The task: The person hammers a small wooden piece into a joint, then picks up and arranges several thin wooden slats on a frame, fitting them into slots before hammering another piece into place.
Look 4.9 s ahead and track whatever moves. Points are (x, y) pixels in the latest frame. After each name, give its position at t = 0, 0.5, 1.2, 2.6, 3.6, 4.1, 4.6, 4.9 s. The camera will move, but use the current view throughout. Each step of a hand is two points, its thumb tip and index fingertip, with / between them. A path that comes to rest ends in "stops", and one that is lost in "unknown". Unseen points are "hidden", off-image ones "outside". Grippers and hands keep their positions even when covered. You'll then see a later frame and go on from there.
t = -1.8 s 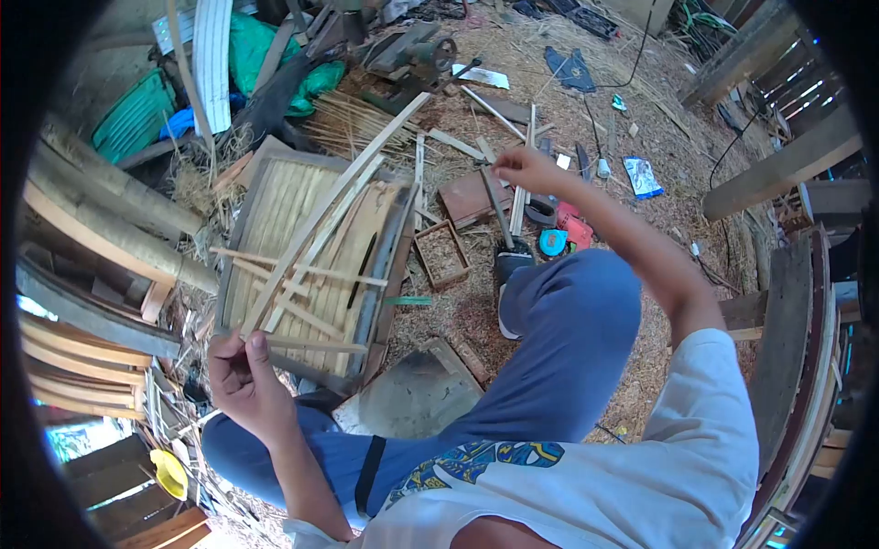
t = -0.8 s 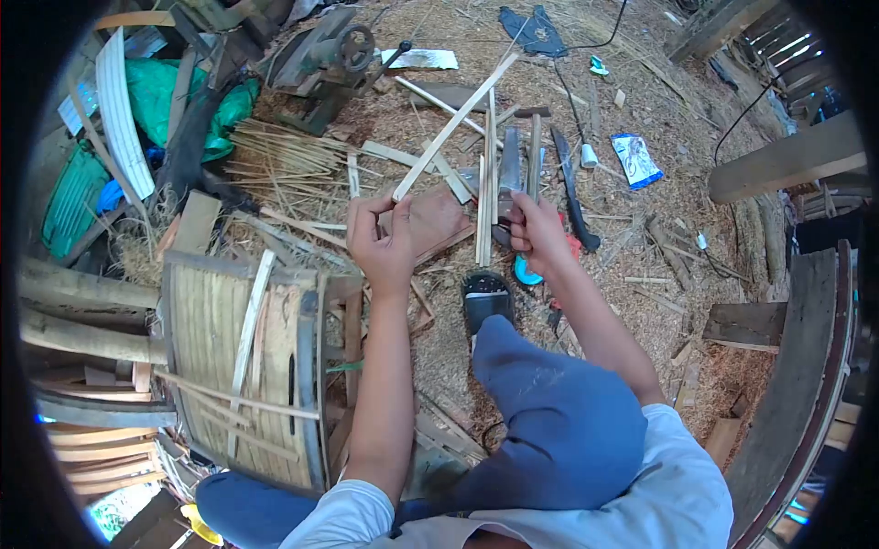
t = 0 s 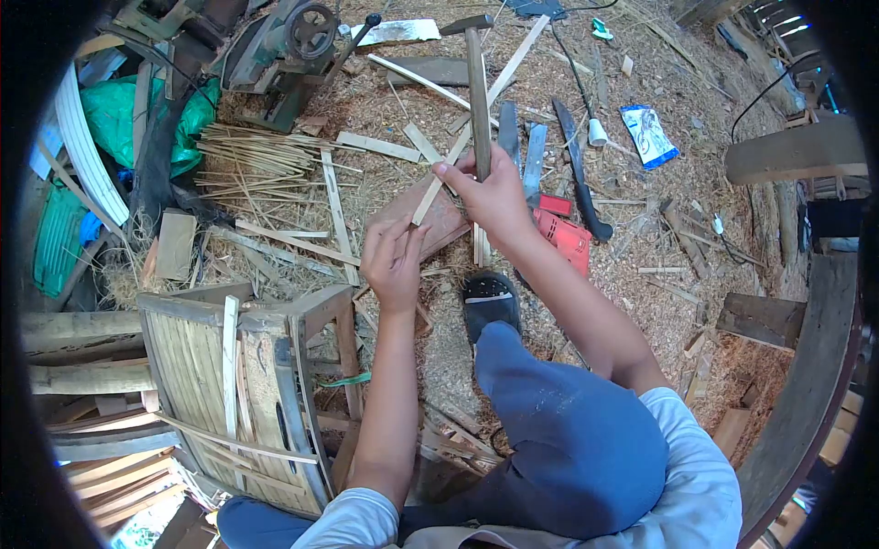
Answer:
wooden-handled hammer: (478, 96) (483, 97) (455, 100) (444, 96) stops
long wooden slat with short joined end piece: (474, 119) (477, 129) (462, 127) (453, 130) (463, 129) stops
left hand: (423, 227)/(407, 215) (419, 214)/(405, 201) (403, 220)/(389, 214) (397, 226)/(384, 215) (400, 227)/(390, 220) (400, 226)/(388, 220) (406, 225)/(390, 219) (407, 225)/(391, 219)
right hand: (435, 169)/(463, 163) (440, 161)/(465, 158) (420, 168)/(446, 167) (418, 171)/(441, 166) (421, 179)/(446, 163) stops

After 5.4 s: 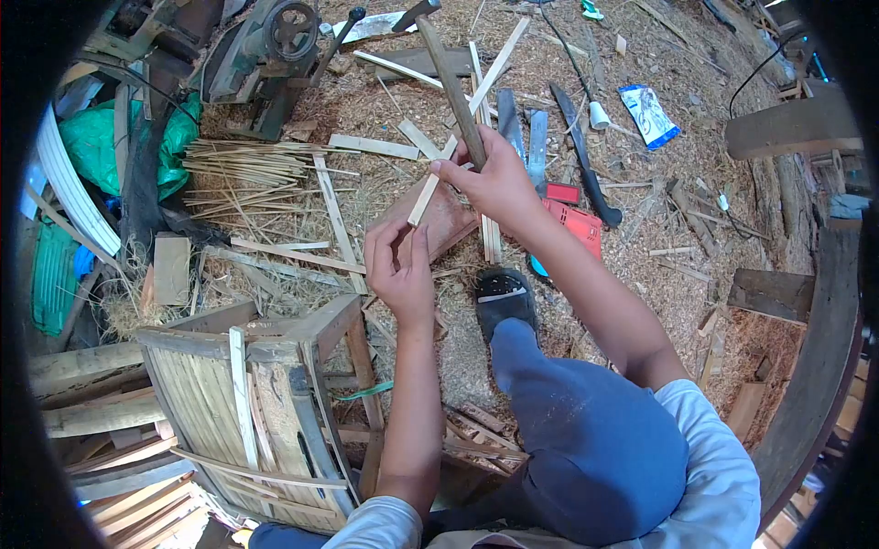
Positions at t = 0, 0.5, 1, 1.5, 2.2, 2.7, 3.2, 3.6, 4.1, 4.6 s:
wooden-handled hammer: (450, 85) (451, 87) (453, 83) (457, 82) (457, 81) (459, 80) (450, 92) (461, 157) (471, 211) (472, 227)
long wooden slat with short joined end piece: (468, 115) (464, 116) (461, 116) (464, 115) (466, 114) (469, 113) (465, 121) (458, 120) stops
left hand: (416, 227)/(404, 219) (419, 225)/(405, 218) (423, 224)/(407, 218) (422, 224)/(407, 218) (420, 221)/(405, 212) (417, 216)/(407, 211) (408, 216)/(397, 225) stops
right hand: (431, 168)/(455, 153) (432, 166)/(453, 154) (432, 161)/(455, 151) (435, 162)/(456, 151) (434, 161)/(459, 155) (436, 158)/(460, 149) (439, 156)/(453, 155) (509, 212)/(515, 230) (534, 257)/(543, 267) (535, 274)/(517, 241)

